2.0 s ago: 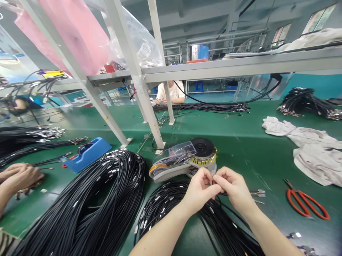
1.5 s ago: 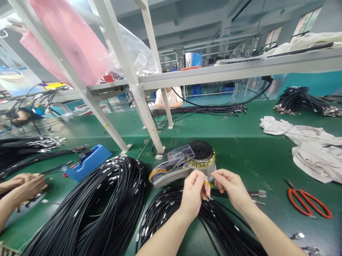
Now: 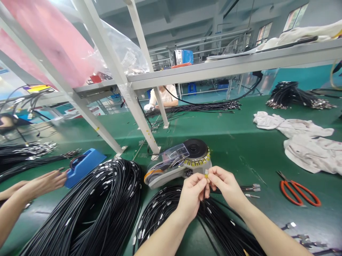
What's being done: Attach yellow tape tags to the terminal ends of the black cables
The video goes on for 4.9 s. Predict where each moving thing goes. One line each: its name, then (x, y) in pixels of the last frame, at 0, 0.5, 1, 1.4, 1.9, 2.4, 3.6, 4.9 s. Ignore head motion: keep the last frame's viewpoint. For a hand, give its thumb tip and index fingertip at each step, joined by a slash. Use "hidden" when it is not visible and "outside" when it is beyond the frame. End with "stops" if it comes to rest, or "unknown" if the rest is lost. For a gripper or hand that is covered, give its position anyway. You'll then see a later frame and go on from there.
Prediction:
black cable with metal terminal: (204, 195) (203, 199) (201, 201) (254, 240) hidden hidden hidden hidden
black cable with metal terminal: hidden hidden hidden hidden (248, 191) (236, 187) (218, 183) (218, 184)
left hand: (208, 177)/(209, 184) (212, 181)/(211, 188) (209, 181)/(207, 186) (261, 247)/(267, 236) (249, 197)/(251, 199) (238, 188)/(239, 186) (220, 173)/(224, 181) (225, 179)/(220, 183)
right hand: (207, 173)/(210, 180) (209, 176)/(212, 181) (213, 170)/(211, 173) (246, 162)/(242, 162) (259, 163)/(254, 163) (243, 177)/(246, 183) (218, 168)/(223, 173) (248, 177)/(242, 175)

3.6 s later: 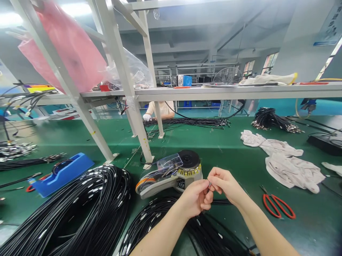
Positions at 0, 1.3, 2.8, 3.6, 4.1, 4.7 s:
left hand: (209, 181)/(212, 189) (213, 187)/(209, 191) (211, 186)/(210, 195) (210, 190)/(207, 195) (212, 191)/(207, 196) (208, 187)/(209, 196)
right hand: (208, 176)/(211, 182) (233, 187)/(228, 186) (211, 184)/(209, 185) (210, 183)/(213, 189) (211, 185)/(214, 193) (210, 182)/(213, 191)

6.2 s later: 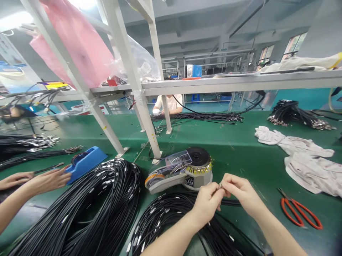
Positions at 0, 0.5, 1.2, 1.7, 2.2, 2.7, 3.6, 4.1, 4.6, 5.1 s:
black cable with metal terminal: (219, 188) (201, 189) (199, 188) (202, 193) (205, 195) (204, 195) (206, 195) (205, 194) stops
yellow tape strip: hidden (213, 161) (205, 164) (204, 171) (205, 173) (207, 174) (205, 173) (209, 166) (211, 170) (213, 175)
left hand: (223, 189)/(222, 196) (207, 182)/(203, 184) (203, 181)/(201, 184) (206, 184)/(205, 188) (208, 186)/(207, 191) (209, 187)/(207, 192) (210, 188)/(209, 193) (210, 190)/(208, 193) (206, 186)/(206, 201) (206, 186)/(208, 201)
right hand: (223, 180)/(226, 189) (210, 154)/(211, 158) (206, 173)/(206, 165) (206, 181)/(205, 173) (208, 182)/(207, 174) (209, 184)/(208, 175) (210, 187)/(206, 174) (212, 183)/(211, 168) (208, 183)/(212, 171) (208, 184)/(213, 176)

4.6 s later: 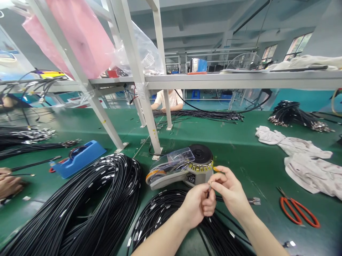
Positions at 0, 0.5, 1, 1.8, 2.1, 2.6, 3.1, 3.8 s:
yellow tape strip: (216, 169) (218, 174) (218, 172) (218, 172) (217, 171) (217, 169) (218, 168) (209, 179)
left hand: (210, 185)/(210, 199) (210, 185)/(212, 200) (212, 196)/(210, 198) (210, 184)/(209, 198) (209, 186)/(206, 198) (206, 179)/(210, 193) (212, 185)/(212, 194) (207, 181)/(204, 179)
right hand: (212, 181)/(216, 170) (213, 182)/(217, 174) (212, 182)/(218, 172) (212, 182)/(218, 172) (210, 182)/(217, 171) (211, 180)/(218, 169) (212, 180)/(219, 170) (211, 179)/(212, 186)

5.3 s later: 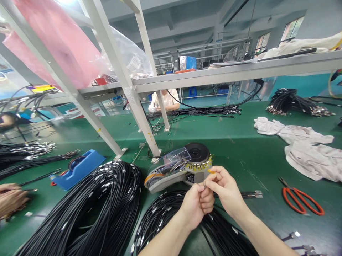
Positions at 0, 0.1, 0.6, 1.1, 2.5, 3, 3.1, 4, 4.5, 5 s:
yellow tape strip: (212, 171) (212, 171) (212, 171) (214, 170) (205, 179) (204, 178) (205, 178) (201, 182) (204, 183) (205, 180)
left hand: (206, 187)/(202, 196) (205, 189)/(202, 196) (206, 185)/(202, 196) (205, 183)/(210, 193) (203, 179)/(204, 177) (205, 180)/(205, 178) (205, 180)/(205, 178) (198, 179)/(200, 185) (201, 179)/(201, 184) (208, 183)/(202, 186)
right hand: (206, 179)/(211, 171) (206, 179)/(211, 171) (207, 179)/(211, 171) (208, 178)/(213, 170) (206, 178)/(207, 186) (207, 178)/(208, 184) (207, 178)/(208, 183) (202, 180)/(202, 186) (207, 182)/(206, 184) (206, 178)/(207, 184)

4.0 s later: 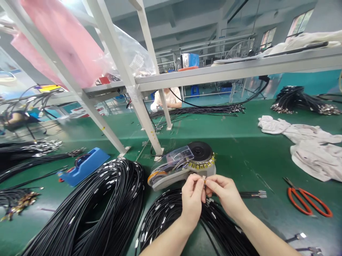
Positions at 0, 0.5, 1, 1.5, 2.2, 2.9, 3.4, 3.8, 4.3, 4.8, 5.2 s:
black cable with metal terminal: (204, 193) (205, 192) (207, 192) (209, 194) (209, 195) (246, 242) hidden hidden hidden hidden hidden
black cable with metal terminal: hidden hidden hidden hidden hidden hidden (258, 196) (264, 194) (241, 196) (218, 185) (218, 184)
left hand: (201, 178)/(203, 184) (205, 178)/(205, 183) (211, 182)/(206, 185) (212, 182)/(211, 188) (215, 185)/(212, 190) (247, 250)/(259, 240) (256, 208)/(258, 205) (261, 199)/(265, 203) (244, 198)/(240, 199) (222, 186)/(218, 190) (222, 188)/(218, 190)
right hand: (206, 179)/(205, 185) (211, 181)/(209, 183) (210, 177)/(210, 183) (211, 178)/(212, 184) (212, 178)/(215, 185) (241, 177)/(236, 177) (265, 178)/(261, 178) (266, 179)/(263, 178) (246, 185)/(241, 182) (222, 187)/(217, 186) (219, 179)/(218, 184)

